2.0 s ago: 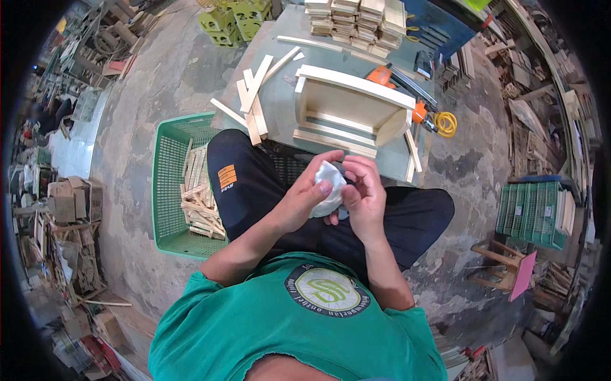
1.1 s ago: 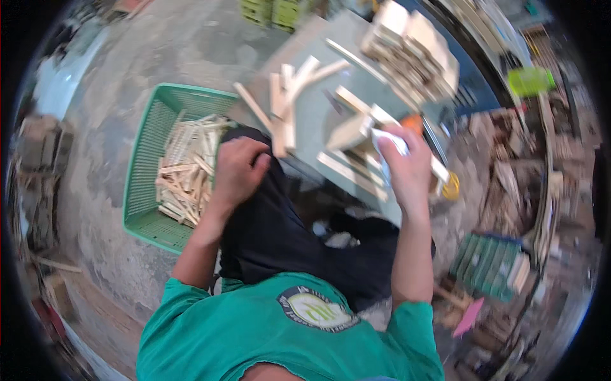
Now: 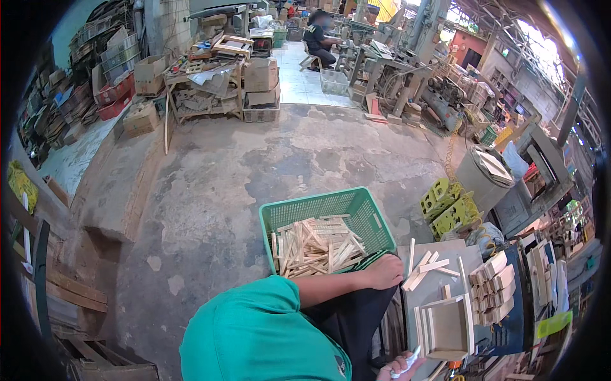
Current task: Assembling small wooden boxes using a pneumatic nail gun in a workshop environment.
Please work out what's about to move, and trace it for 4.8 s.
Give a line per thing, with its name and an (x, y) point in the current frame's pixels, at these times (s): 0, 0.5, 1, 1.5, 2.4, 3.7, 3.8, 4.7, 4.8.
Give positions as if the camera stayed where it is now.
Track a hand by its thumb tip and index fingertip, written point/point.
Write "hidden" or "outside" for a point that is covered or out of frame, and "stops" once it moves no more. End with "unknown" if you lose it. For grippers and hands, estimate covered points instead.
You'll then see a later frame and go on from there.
crumpled white cloth: (408, 362) (414, 365) (408, 360) (452, 335) (456, 318) (459, 375) (457, 376) (451, 378) (452, 377)
right hand: (423, 359)/(415, 350) (428, 360)/(422, 349) (425, 352)/(413, 348) (457, 326)/(458, 325) (454, 310)/(457, 310) (463, 368)/(464, 370) (460, 367)/(460, 369) (454, 370)/(453, 372) (454, 369)/(453, 371)

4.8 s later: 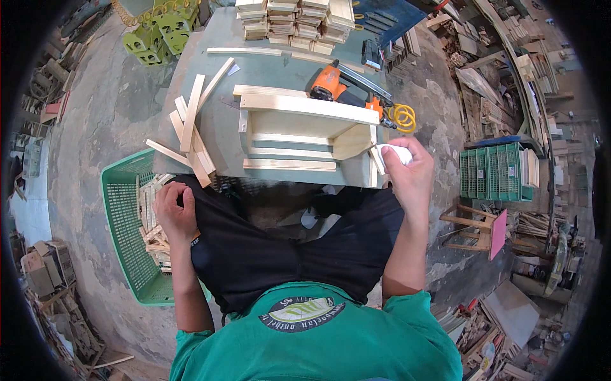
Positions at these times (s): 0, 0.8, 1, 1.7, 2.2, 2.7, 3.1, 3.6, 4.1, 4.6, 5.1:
crumpled white cloth: (395, 154) (214, 121) (215, 115) stops
thin pale wooden slat: (376, 158) (376, 158) (376, 158) (376, 158) (376, 158) (376, 158) (373, 151) (401, 174) (328, 194) (320, 190) (314, 131)
left hand: (189, 190)/(185, 190) (187, 196)/(184, 198) (186, 194)/(183, 195) (162, 137)/(163, 148) (154, 139)/(151, 147) (182, 164)/(191, 183) (280, 203)/(274, 219) (327, 169)/(330, 148) (241, 156)/(248, 143) (232, 168)/(238, 157) (222, 129)/(228, 124)
right hand: (384, 150)/(387, 148) (208, 149)/(211, 120) (221, 196)/(218, 189) (274, 237)/(275, 232) (371, 168)/(375, 161) (373, 175)/(379, 170) (385, 182)/(385, 184) (417, 226)/(403, 226) (372, 218)/(375, 205) (380, 205)/(383, 196) (384, 142)/(383, 132)

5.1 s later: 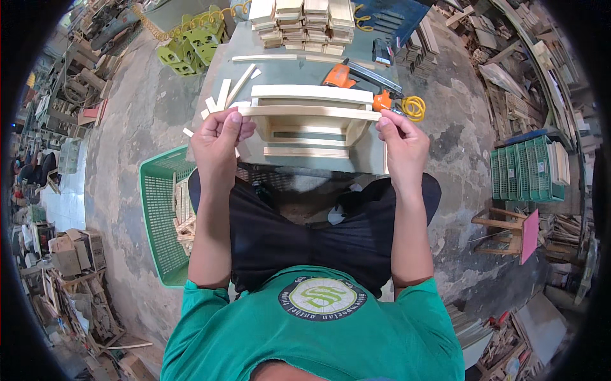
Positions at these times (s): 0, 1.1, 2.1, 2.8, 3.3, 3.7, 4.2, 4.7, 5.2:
left hand: (235, 113)/(241, 110) (251, 108)/(252, 112) (249, 109)/(251, 115) (353, 128)/(356, 115) (352, 123)/(352, 119) (351, 125)/(351, 120) (351, 125)/(352, 119) (357, 123)/(358, 120) (355, 129)/(356, 119)
right hand: (383, 120)/(383, 113) (379, 116)/(381, 115) (379, 118)/(382, 114) (351, 134)/(365, 119) (352, 135)/(365, 120) stops

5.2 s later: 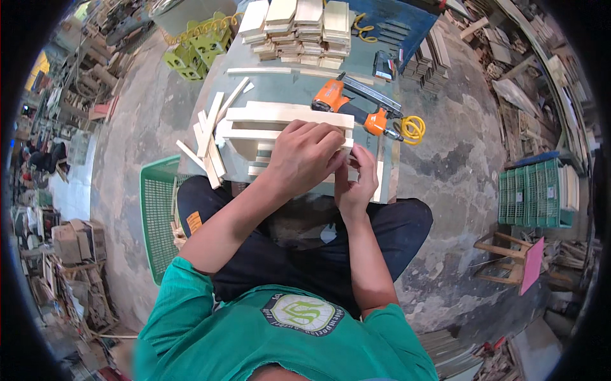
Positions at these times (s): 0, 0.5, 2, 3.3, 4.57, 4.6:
orange pneumatic nail gun: (352, 106) (352, 106) (352, 106) (352, 106) (399, 94) (406, 97)
right hand: (342, 159)/(353, 145) (342, 158)/(355, 145) (342, 157)/(353, 144) (336, 164)/(349, 143) (385, 107)/(390, 97) (392, 105)/(397, 102)

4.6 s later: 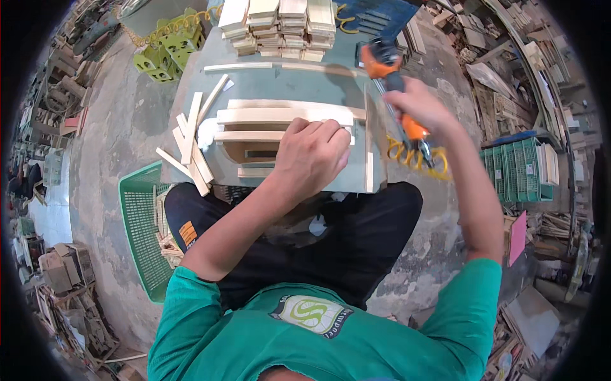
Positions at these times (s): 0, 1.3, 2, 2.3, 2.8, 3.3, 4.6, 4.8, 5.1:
thin pale wooden slat: (279, 136) (274, 135) (271, 135) (284, 136) (282, 135) (283, 133) (297, 140) (298, 139) (289, 139)
orange pneumatic nail gun: (394, 90) (400, 175) (389, 110) (359, 98) (312, 97) stops
left hand: (344, 151)/(338, 147) (339, 149)/(337, 146) (337, 155)/(335, 149) (254, 164)/(240, 148) (244, 150)/(227, 129) (244, 151)/(230, 131) (243, 153)/(232, 142) stops
right hand: (382, 98)/(385, 95) (398, 155)/(391, 185) (381, 117)/(388, 109) (355, 118)/(364, 97) (305, 96)/(305, 81) (245, 144)/(238, 131) (238, 146)/(233, 136) (239, 142)/(234, 132) (382, 74)/(387, 65)

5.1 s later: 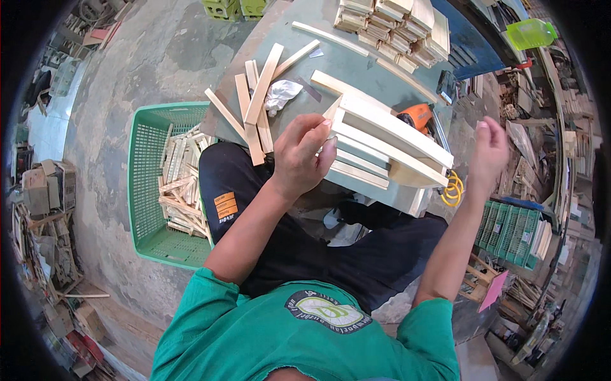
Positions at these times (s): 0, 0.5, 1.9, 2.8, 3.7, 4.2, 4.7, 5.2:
thin pale wooden slat: (391, 151) (391, 154) (368, 138) (351, 133) (390, 156) (395, 147) stops
orange pneumatic nail gun: (424, 124) (426, 129) (420, 219) (349, 165) (527, 196) (445, 113) (411, 105) (423, 112)
left hand: (329, 138)/(329, 124) (328, 138)/(329, 125) (334, 142)/(336, 126) (338, 145)/(341, 129) (331, 144)/(330, 128) (331, 128)/(336, 116) (331, 131)/(328, 121) (323, 134)/(322, 107)
right hand: (476, 126)/(481, 119) (432, 166)/(444, 144) (448, 266)/(395, 283) (385, 194)/(360, 215) (522, 202)/(514, 197) (437, 129)/(448, 101) (408, 123)/(415, 104) (393, 169)/(404, 147)

